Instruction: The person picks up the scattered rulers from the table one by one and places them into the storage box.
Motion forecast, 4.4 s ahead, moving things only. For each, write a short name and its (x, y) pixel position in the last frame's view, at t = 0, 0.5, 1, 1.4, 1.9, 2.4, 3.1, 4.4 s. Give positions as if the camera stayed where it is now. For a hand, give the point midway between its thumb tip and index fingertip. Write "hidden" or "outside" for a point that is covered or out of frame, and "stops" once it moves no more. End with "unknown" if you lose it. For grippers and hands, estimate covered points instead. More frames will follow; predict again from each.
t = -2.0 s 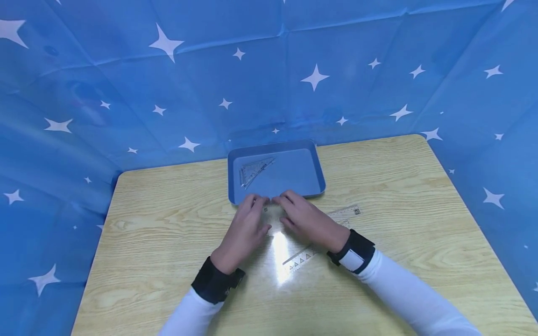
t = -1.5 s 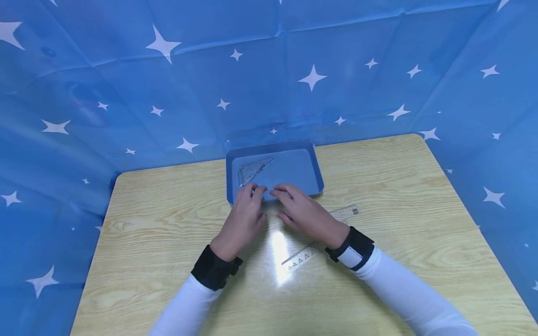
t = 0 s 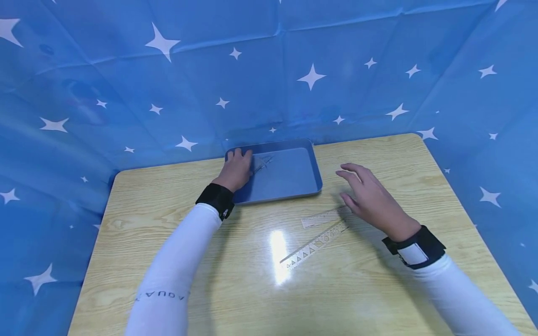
left hand: (251, 161) (252, 164) (254, 163) (266, 168) (291, 204) (303, 218) (311, 221) (301, 213)
right hand: (337, 183) (344, 190) (345, 206) (346, 209) (346, 209) (346, 209) (345, 209) (334, 208)

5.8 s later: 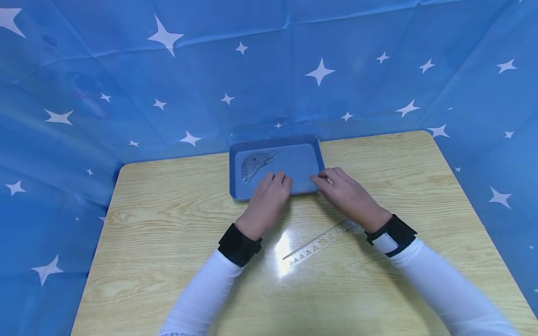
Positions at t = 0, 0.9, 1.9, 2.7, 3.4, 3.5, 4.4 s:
clear straight ruler: (300, 183) (288, 169) stops
left hand: (282, 186) (272, 169) (278, 168) (279, 170) (292, 174) (295, 180) (310, 244)
right hand: (313, 185) (324, 196) (342, 226) stops

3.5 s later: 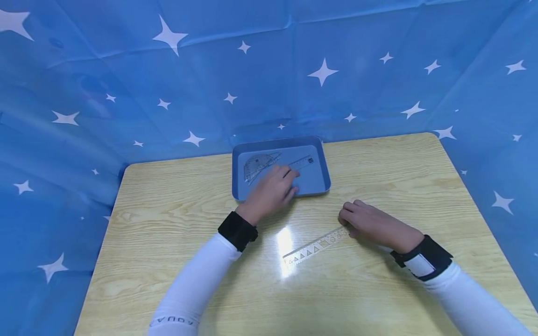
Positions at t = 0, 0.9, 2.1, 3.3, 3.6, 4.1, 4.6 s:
clear stencil ruler with shape cutouts: (319, 245) (319, 244) (319, 243) (303, 210) (293, 201) (286, 189) (285, 184)
left hand: (297, 182) (312, 246) (308, 241) (289, 211) (281, 201) (270, 191) (268, 185)
right hand: (345, 229) (346, 229) (343, 229) (320, 201) (313, 194) (307, 184) (302, 180)

